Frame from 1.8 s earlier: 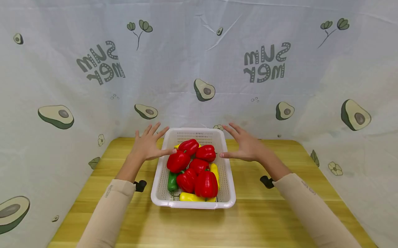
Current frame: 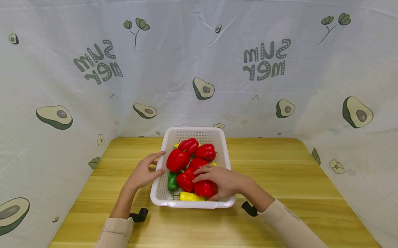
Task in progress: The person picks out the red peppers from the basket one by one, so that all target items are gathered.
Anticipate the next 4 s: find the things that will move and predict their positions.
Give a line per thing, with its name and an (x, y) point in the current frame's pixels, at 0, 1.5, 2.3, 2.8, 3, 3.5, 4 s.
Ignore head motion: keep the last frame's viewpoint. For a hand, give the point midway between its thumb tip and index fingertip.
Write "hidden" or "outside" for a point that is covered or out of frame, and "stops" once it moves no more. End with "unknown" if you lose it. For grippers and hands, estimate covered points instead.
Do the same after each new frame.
red bell pepper: (206, 187) (212, 164) (232, 146) (239, 147) (240, 148) stops
right hand: (209, 194) (217, 164) (242, 146) (250, 144) (251, 144) (252, 145) (254, 147)

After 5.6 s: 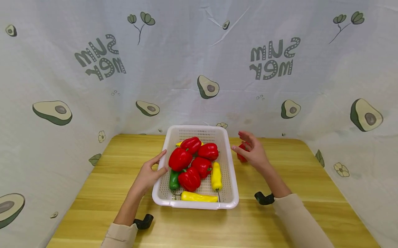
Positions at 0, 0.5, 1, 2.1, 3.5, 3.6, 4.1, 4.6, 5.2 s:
red bell pepper: (201, 167) (201, 167) (201, 167) (200, 167) (201, 157) (202, 156) (205, 156) (209, 153) (226, 147)
right hand: (244, 140) (228, 143) (215, 149) (205, 165) (206, 159) (206, 157) (209, 156) (214, 153) (234, 146)

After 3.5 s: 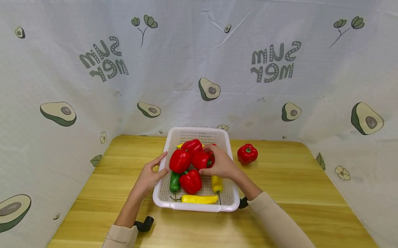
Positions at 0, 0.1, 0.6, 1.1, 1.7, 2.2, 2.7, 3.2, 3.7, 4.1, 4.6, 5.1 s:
red bell pepper: (203, 160) (203, 159) (207, 159) (211, 155) (228, 150) (249, 147) (266, 149) (271, 154) (269, 158) (266, 160) stops
right hand: (208, 162) (208, 160) (211, 158) (217, 155) (236, 149) (258, 143) (277, 146) (283, 151) (279, 155) (277, 156) (276, 157) (280, 152)

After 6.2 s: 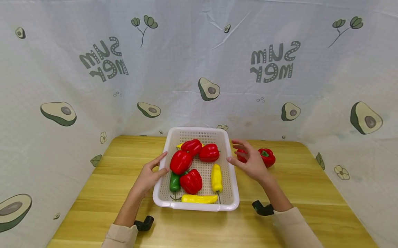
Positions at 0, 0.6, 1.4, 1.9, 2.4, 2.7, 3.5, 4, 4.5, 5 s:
red bell pepper: (191, 181) (191, 181) (190, 182) (193, 182) (195, 181) (197, 179) (209, 159) (226, 156) (239, 155) (248, 160)
right hand: (238, 150) (208, 163) (196, 180) (200, 182) (199, 183) (201, 182) (213, 160) (231, 155) (246, 154) (255, 158)

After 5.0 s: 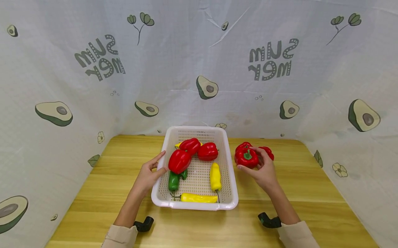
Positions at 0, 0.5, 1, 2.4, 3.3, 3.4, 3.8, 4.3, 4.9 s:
red bell pepper: (247, 158) (248, 165) (248, 168) (247, 170) stops
right hand: (254, 157) (255, 163) (256, 167) (257, 166) (245, 151) (241, 149) (222, 145) (218, 143) (200, 140)

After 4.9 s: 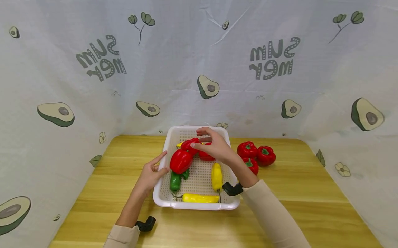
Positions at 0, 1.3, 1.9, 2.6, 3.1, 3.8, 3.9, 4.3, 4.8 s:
red bell pepper: (181, 161) (179, 163) (179, 165) (184, 162) (187, 160) (199, 154) (202, 154) (215, 153) (235, 151)
right hand: (202, 140) (190, 160) (188, 159) (190, 160) (193, 160) (206, 154) (209, 154) (224, 154) (247, 151)

